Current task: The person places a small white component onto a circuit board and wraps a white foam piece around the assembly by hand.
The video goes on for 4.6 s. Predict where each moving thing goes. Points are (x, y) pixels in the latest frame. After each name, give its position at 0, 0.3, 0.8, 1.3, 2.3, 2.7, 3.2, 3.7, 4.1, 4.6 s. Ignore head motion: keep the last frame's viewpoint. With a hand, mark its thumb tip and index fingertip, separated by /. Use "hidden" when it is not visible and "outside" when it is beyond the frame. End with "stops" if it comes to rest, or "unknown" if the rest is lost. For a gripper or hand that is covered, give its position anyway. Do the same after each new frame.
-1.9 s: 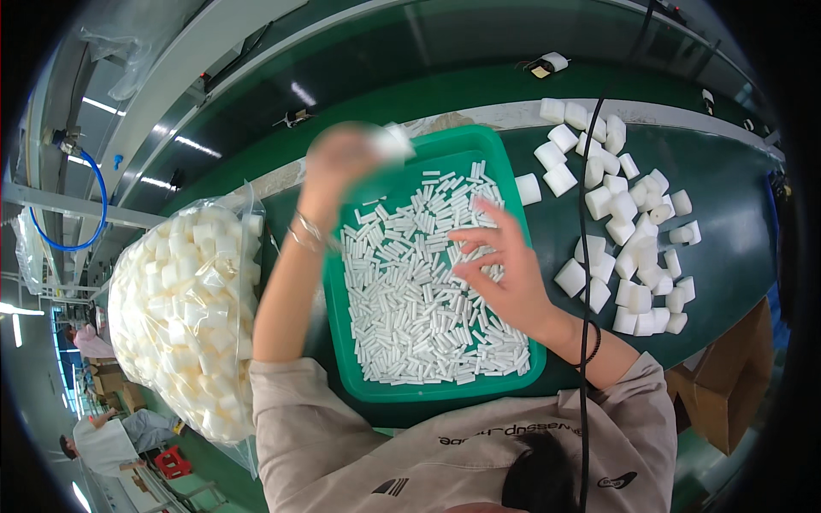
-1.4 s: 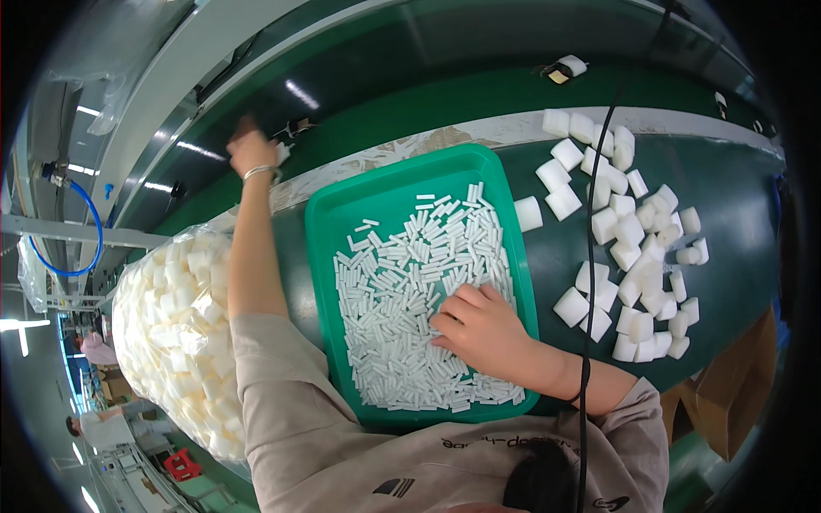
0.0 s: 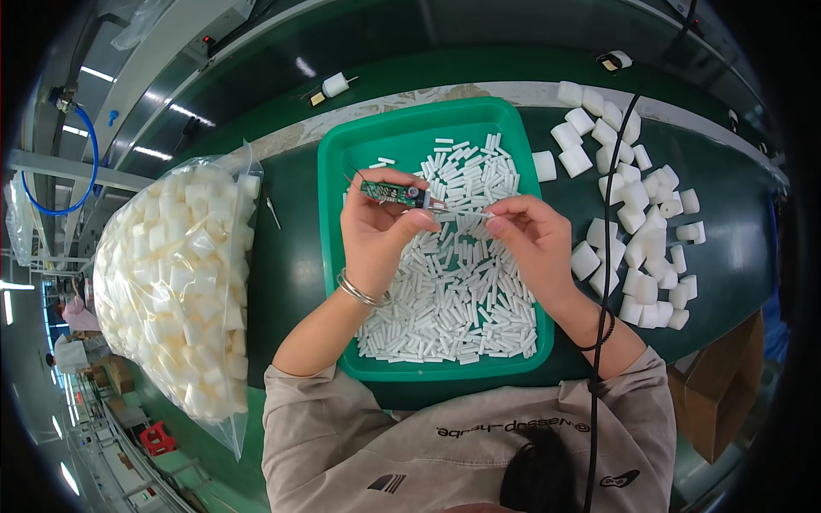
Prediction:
green circuit board assembly: (393, 194) (428, 228) (430, 212) (404, 193) (428, 223) (434, 230) (439, 235) (437, 228) (434, 233) (288, 110)
white foam piece: (544, 167) (544, 167) (544, 167) (548, 175) (493, 229) (492, 236) (493, 234) (483, 230) (477, 235) (304, 98)
small white tube: (482, 217) (480, 235) (475, 231) hidden hidden hidden hidden hidden hidden hidden
left hand: (430, 215)/(402, 174) (468, 255)/(454, 215) (464, 239)/(447, 204) (439, 215)/(428, 183) (453, 244)/(448, 209) (457, 253)/(458, 218) (467, 257)/(466, 224) (459, 243)/(457, 211) (459, 248)/(460, 221) (297, 92)/(281, 97)
right hand: (489, 226)/(489, 215) (491, 238)/(493, 227) (494, 226)/(495, 208) (551, 187)/(546, 158) (496, 245)/(500, 215) (491, 258)/(520, 207) (491, 252)/(517, 223) (501, 248)/(510, 223) (493, 247)/(516, 199) (457, 293)/(451, 273)

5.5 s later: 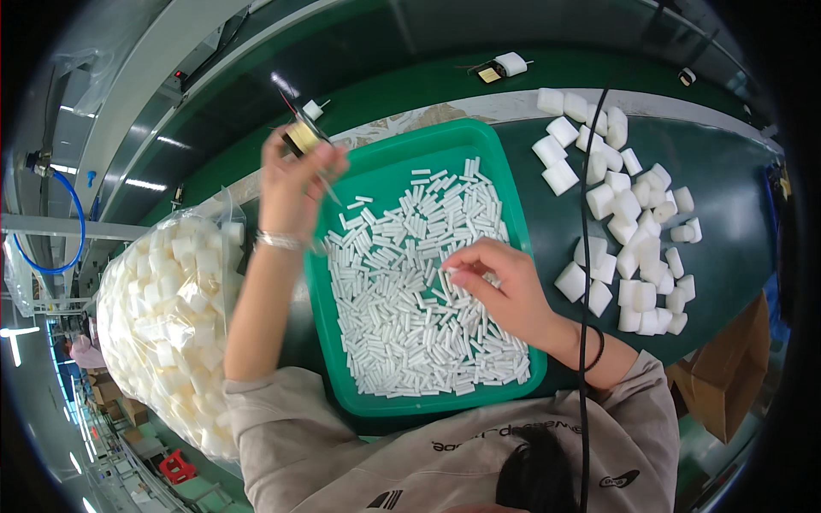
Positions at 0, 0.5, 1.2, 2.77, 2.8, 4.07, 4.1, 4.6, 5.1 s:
green circuit board assembly: (371, 108) (567, 91) stops
green circuit board assembly: (304, 136) (362, 244) (373, 274) (420, 292) (419, 293) (383, 299) (382, 299) (399, 296) (404, 308)
white foam piece: (549, 151) (549, 151) (549, 151) (549, 151) (549, 151) (459, 275) (461, 273) (463, 295) (459, 302)
small white tube: (452, 271) (437, 289) (455, 276) (458, 294) (458, 294) hidden hidden hidden hidden
left hand: (317, 147)/(305, 131) (378, 262)/(369, 225) (419, 286)/(401, 248) (450, 299)/(434, 268) (451, 302)/(435, 268) (427, 289)/(413, 254) (429, 291)/(414, 254) (446, 303)/(435, 262) (450, 310)/(448, 275)
right hand: (455, 280)/(453, 269) (445, 294)/(440, 282) (457, 288)/(458, 276) (470, 301)/(474, 287) (469, 301)/(473, 288) (465, 280)/(466, 246) (467, 280)/(468, 248) (471, 297)/(490, 256) (460, 309)/(495, 248)

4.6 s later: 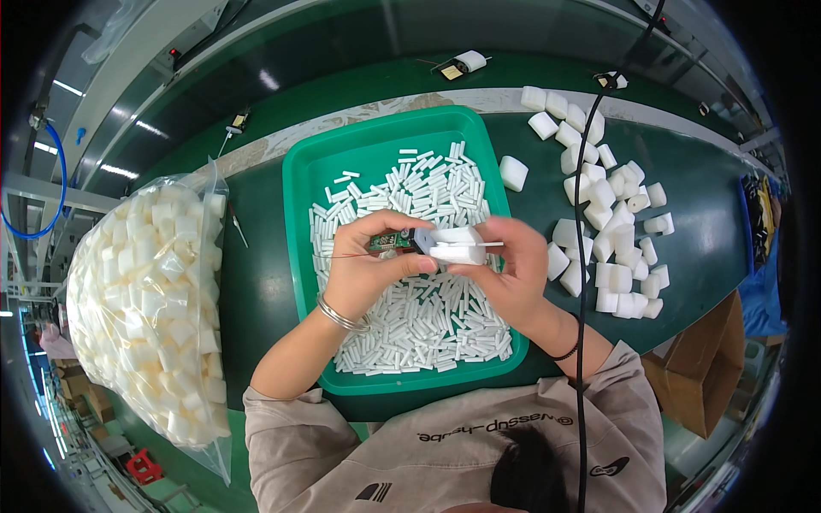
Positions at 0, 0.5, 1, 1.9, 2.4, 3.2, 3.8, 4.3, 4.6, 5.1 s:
green circuit board assembly: (398, 241) (400, 256) (197, 141) (238, 118) stops
green circuit board assembly: (239, 122) (239, 122) (239, 122) (361, 131) (351, 187) (390, 214) (402, 233) (390, 222) (387, 220) (382, 225)
white foam piece: (458, 245) (454, 252) (204, 126) (249, 109) stops
white foam piece: (513, 173) (513, 173) (513, 173) (513, 173) (513, 173) (513, 173) (513, 173) (513, 167) (544, 167) (446, 228)
small white tube: hidden hidden hidden hidden (423, 256) (437, 239) (439, 246) hidden hidden hidden
left hand: (434, 268)/(425, 227) (436, 277)/(437, 242) (207, 125)/(187, 145) (340, 130)/(359, 133) (367, 205)/(358, 174) (410, 233)/(394, 196) (429, 257)/(420, 217) (423, 238)/(409, 207) stops
right hand: (459, 263)/(479, 222) (448, 274)/(483, 216) (418, 299)/(420, 278) (424, 290)/(431, 271) (433, 262)/(439, 256) (448, 246)/(441, 231) (454, 256)/(457, 238) (515, 179)/(513, 150) (536, 180)/(533, 157) (445, 242)/(438, 217)

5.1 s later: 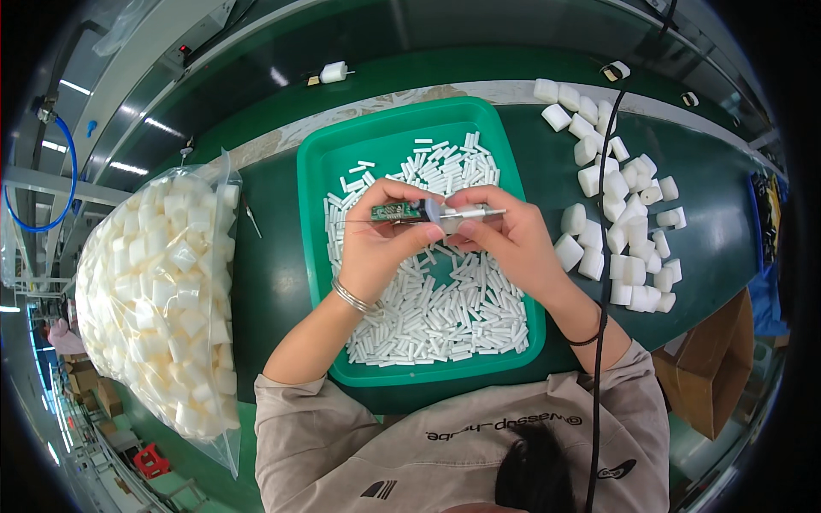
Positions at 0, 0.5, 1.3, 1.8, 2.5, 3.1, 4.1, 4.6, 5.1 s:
green circuit board assembly: (402, 212) (400, 215) (417, 234) (313, 124) hidden hidden (256, 105) stops
green circuit board assembly: (187, 146) (187, 146) (187, 146) (187, 146) (187, 146) (290, 49) (371, 183) (358, 196) (376, 203)
white foam piece: (464, 217) (459, 234) (474, 235) (350, 106) (195, 138) hidden (256, 87) stops
left hand: (442, 231)/(424, 198) (442, 236)/(421, 199) (457, 260)/(443, 227) (345, 125)/(332, 110) (203, 125)/(183, 164) (256, 94)/(236, 90) (389, 198)/(377, 170) (397, 205)/(380, 179) (418, 220)/(397, 188)
right hand: (464, 231)/(457, 205) (457, 252)/(457, 217) (470, 257)/(502, 228) (462, 248)/(477, 202) (440, 283)/(441, 249) (421, 300)/(423, 272) (456, 245)/(457, 231) (469, 234)/(468, 223) (471, 231)/(470, 220)

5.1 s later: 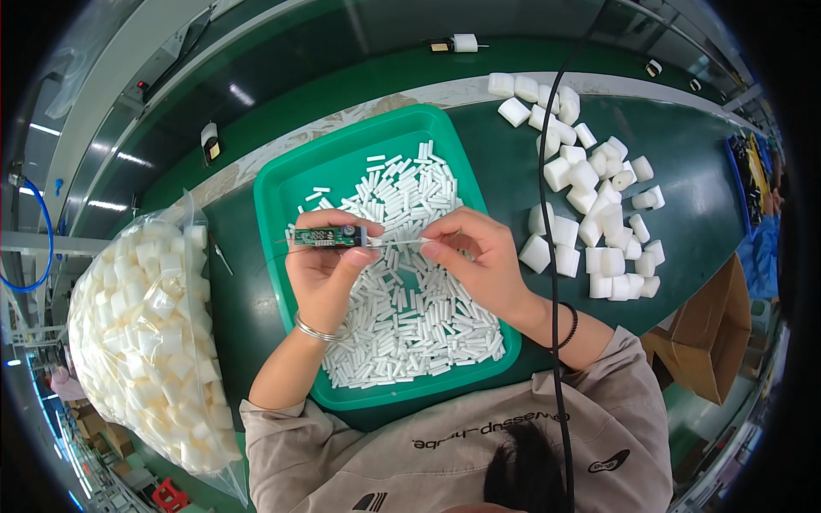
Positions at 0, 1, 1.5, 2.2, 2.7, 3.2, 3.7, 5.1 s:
green circuit board assembly: (328, 236) (369, 245) (355, 248) (354, 257) (367, 257) (368, 268) (170, 163) (177, 171)
green circuit board assembly: hidden (153, 182) (153, 182) (153, 182) (153, 182) (153, 182) hidden (347, 160)
white foam piece: (540, 219) (504, 225) (477, 229) (431, 256) (428, 265) (427, 265) (180, 142) (168, 163)
left hand: (371, 249)/(347, 218) (404, 263)/(385, 234) (398, 262)/(383, 228) (404, 277)/(387, 235) (411, 284)/(400, 243) (418, 281)/(406, 248) (170, 152)/(174, 159) (324, 185)/(374, 169)
right hand: (430, 249)/(427, 237) (498, 225)/(527, 180) (481, 240)/(471, 205) (433, 270)/(446, 217) (428, 291)/(452, 242) (427, 282)/(459, 242) (410, 301)/(401, 279) (409, 326)/(410, 304)

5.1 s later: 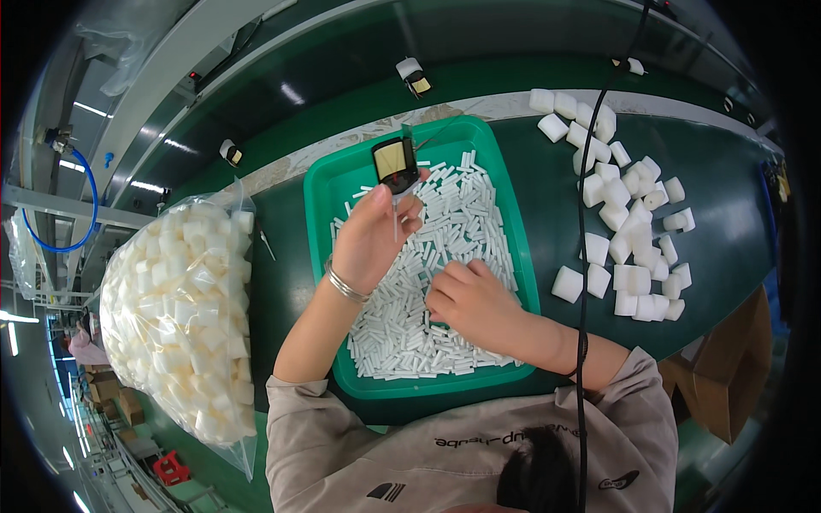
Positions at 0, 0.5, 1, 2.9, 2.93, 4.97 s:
green circuit board assembly: (395, 162) (370, 211) (381, 221) (410, 231) (408, 231) (420, 251)
white foam piece: (594, 249) (594, 249) (594, 249) hidden hidden (471, 257)
small white tube: hidden (444, 270) (476, 246) hidden hidden hidden
left hand: (373, 183)/(419, 173) (396, 225)/(406, 187) (407, 249)/(417, 199) (436, 252)/(413, 198) (435, 252)/(413, 198) (452, 268)/(451, 243)
right hand: (439, 326)/(442, 304) (446, 294)/(454, 283) (479, 254)/(480, 252) (581, 263)/(591, 236) (580, 264)/(589, 236) (469, 273)/(505, 231)

